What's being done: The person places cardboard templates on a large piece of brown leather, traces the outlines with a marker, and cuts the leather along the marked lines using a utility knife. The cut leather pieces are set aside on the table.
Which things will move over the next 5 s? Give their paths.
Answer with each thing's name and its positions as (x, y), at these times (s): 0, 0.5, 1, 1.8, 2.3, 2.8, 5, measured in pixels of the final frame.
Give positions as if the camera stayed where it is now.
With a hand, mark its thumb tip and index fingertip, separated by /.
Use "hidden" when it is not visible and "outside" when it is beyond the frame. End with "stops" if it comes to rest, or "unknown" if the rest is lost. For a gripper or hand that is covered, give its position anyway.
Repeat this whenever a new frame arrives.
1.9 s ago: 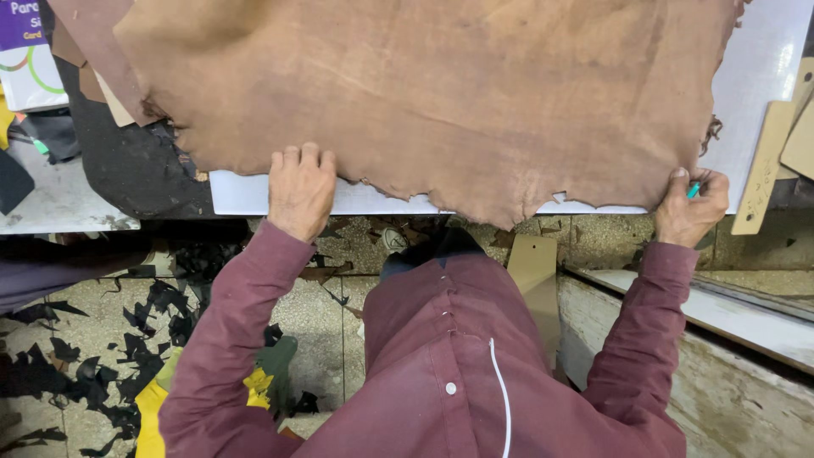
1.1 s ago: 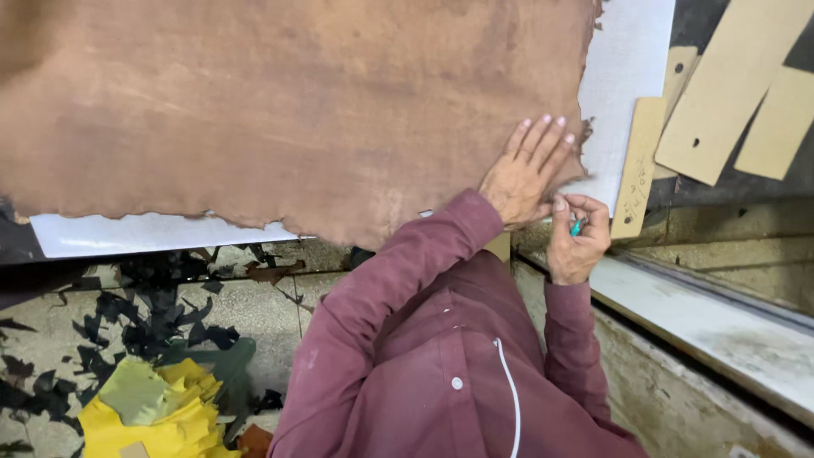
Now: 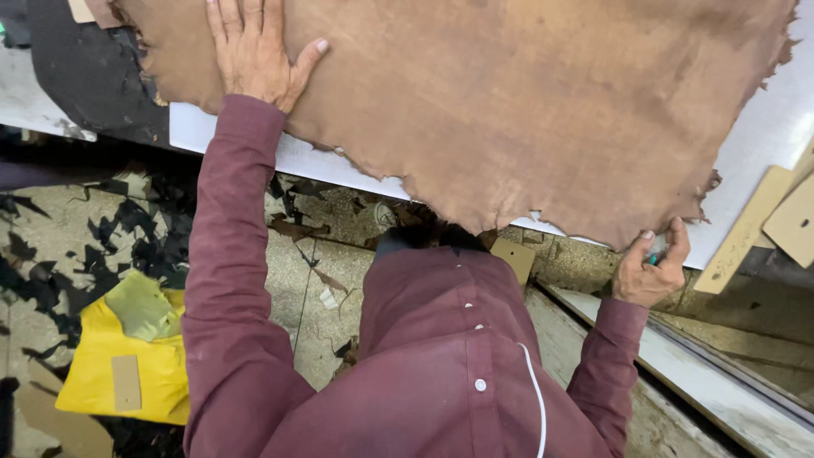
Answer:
large brown leather hide: (458, 83) outside outside stops
teal utility knife: (654, 256) (621, 243) (687, 267) outside outside outside hidden
left hand: (327, 44)/outside (434, 133)/(408, 66) (599, 215)/(600, 130) (623, 154)/(627, 83) (622, 170)/(618, 103) (623, 159)/(621, 91) (647, 95)/(650, 18)
right hand: (652, 233)/(681, 216) (619, 222)/(674, 203) (682, 246)/(705, 232) outside outside outside unknown

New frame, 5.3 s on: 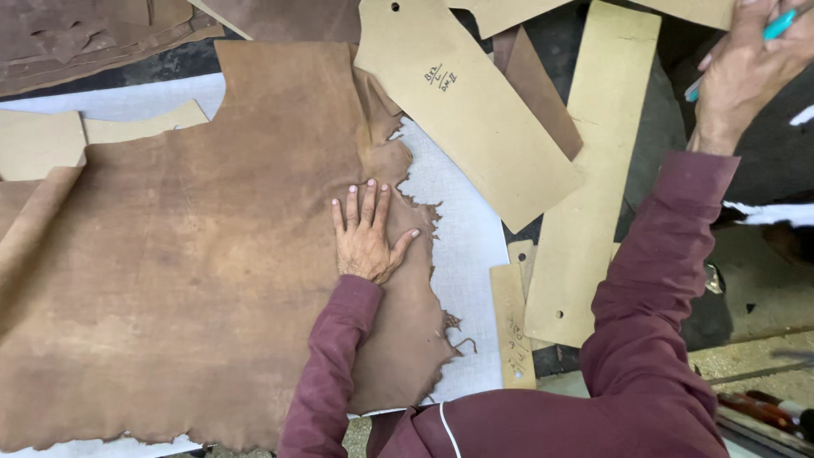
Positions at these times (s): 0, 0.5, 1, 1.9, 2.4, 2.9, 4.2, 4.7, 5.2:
teal utility knife: (769, 31) (664, 231) (622, 245) (614, 269) (627, 327) (641, 388) outside (455, 366) (481, 375)
tapered cardboard template: (693, 10) (678, 97) (633, 121) (632, 226) hidden hidden (222, 376) (282, 334) (310, 324)
left hand: (416, 233)/(384, 185) (420, 235)/(387, 188) (463, 332)/(429, 276) (481, 402)/(469, 349) (344, 339)/(296, 304) (264, 365)/(192, 345) (172, 399)/(156, 383) (168, 411)/(142, 389) (174, 401)/(145, 382)
right hand: outside/(759, 2) (657, 200)/(667, 192) (611, 217)/(612, 215) (635, 207)/(612, 209) unknown

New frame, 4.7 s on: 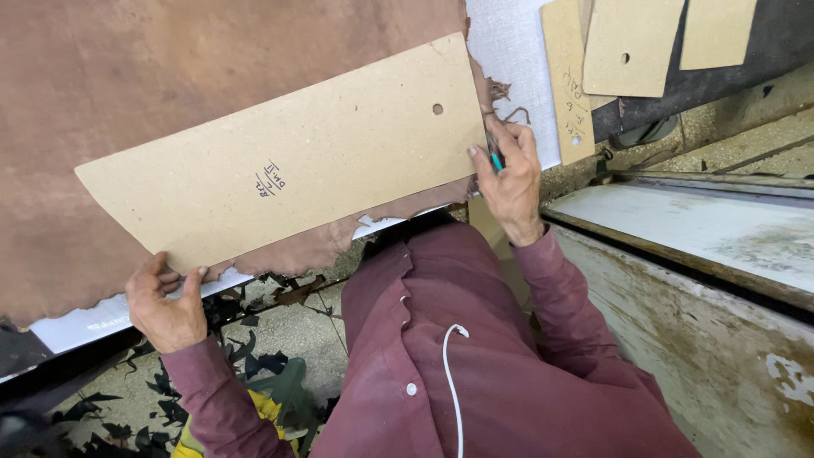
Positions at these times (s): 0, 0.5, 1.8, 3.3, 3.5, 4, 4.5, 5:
teal utility knife: (495, 158) (521, 167) (493, 193) (519, 183) (517, 184) (510, 189) (493, 187) (493, 179)
tapered cardboard template: (293, 165) (321, 151) (275, 172) (303, 155) (290, 158) (285, 161) (281, 158) (289, 157)
left hand: (201, 273)/(163, 256) (203, 262)/(163, 248) (156, 285)/(121, 277) (165, 257)/(160, 263) (162, 266)/(151, 268) (189, 257)/(180, 252) (183, 264)/(167, 254) (182, 266)/(169, 263)
right hand: (472, 148)/(488, 114) (492, 158)/(498, 139) (473, 187)/(461, 179) (493, 168)/(493, 160) (494, 170)/(495, 162) (490, 173)/(489, 164) (479, 173)/(479, 160) (479, 166)/(478, 152)

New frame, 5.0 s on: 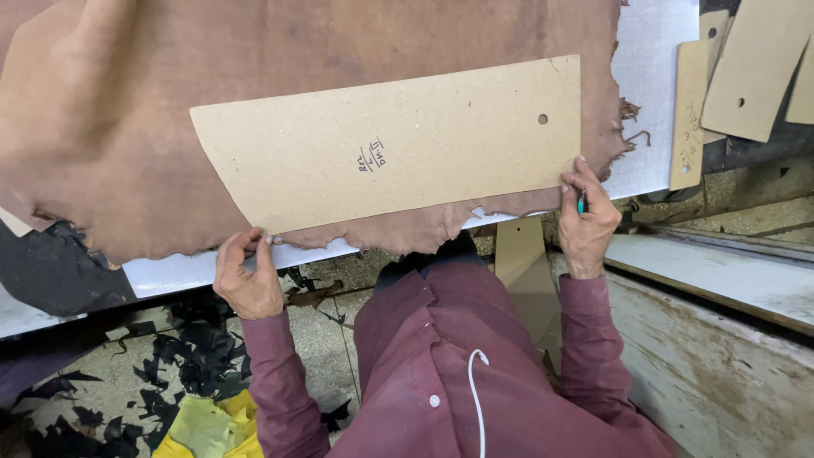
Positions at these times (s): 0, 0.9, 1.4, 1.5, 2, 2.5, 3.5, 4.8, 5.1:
teal utility knife: (580, 202) (584, 196) (581, 193) (582, 185) (584, 186) (587, 190) (544, 300) (585, 211) (579, 208)
tapered cardboard template: (394, 150) (409, 147) (485, 136) (477, 140) (404, 139) (393, 146) (337, 157) (377, 162) (379, 163)
left hand: (265, 238)/(255, 233) (272, 226)/(230, 208) (494, 271)/(487, 272) (491, 261)/(483, 259) (273, 224)/(247, 214) (292, 233)/(264, 215) (245, 244)/(218, 231) (248, 254)/(224, 232) (254, 251)/(228, 229)
right hand: (568, 188)/(569, 175) (559, 185)/(579, 165) (563, 178)/(568, 154) (565, 179)/(572, 156) (565, 180)/(577, 159) (560, 188)/(587, 169) (505, 272)/(520, 254) (559, 202)/(564, 185) (552, 201)/(562, 180)

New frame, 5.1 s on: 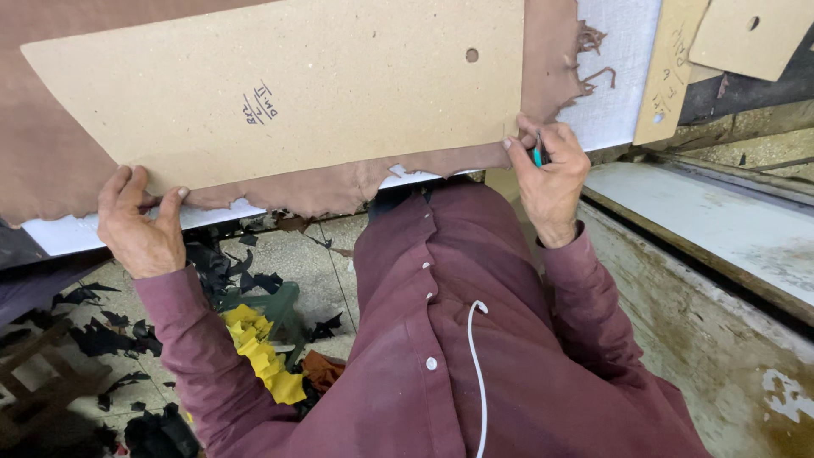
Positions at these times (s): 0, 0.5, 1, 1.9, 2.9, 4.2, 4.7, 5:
teal utility knife: (537, 154) (539, 153) (551, 173) (528, 162) (583, 144) (300, 173) (414, 167) (611, 147)
left hand: (179, 195)/(142, 173) (183, 191)/(143, 168) (181, 188)/(143, 167) (174, 197)/(135, 177) (173, 195)/(135, 170) (203, 144)/(227, 79) (348, 120)/(426, 79) (344, 115)/(408, 88)
right hand: (507, 144)/(520, 119) (509, 141)/(524, 116) (514, 149)/(530, 131) (502, 149)/(512, 125) (566, 142)/(592, 106) (315, 183)/(291, 160) (354, 192)/(346, 172) (569, 153)/(555, 134)

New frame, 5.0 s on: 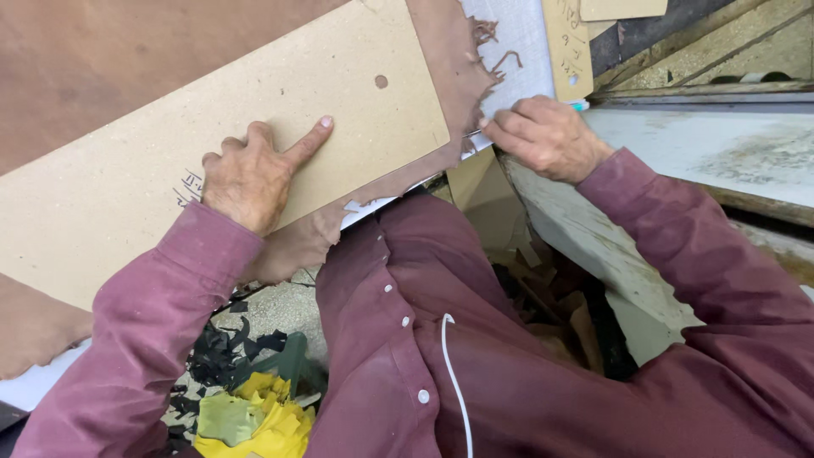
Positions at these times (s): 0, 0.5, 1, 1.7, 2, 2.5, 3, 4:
teal utility knife: (534, 118) (494, 227) (438, 433) (486, 172) (435, 39) outside (501, 195) (3, 151)
ragged brown leather strip: (303, 239) (255, 251) (266, 242) (228, 287) (180, 304) stops
left hand: (275, 170)/(328, 124) (326, 242)/(326, 206) (327, 234)/(330, 212) (344, 260)/(336, 240) (406, 115)/(378, 30) (406, 110)/(374, 3) (423, 104)/outside (210, 187)/(78, 152)
right hand: (499, 135)/(481, 122) (485, 208)/(488, 195) outside (484, 182)/(491, 156) (434, 45)/(436, 23) (415, 24)/outside (493, 202)/(503, 186) (23, 149)/outside

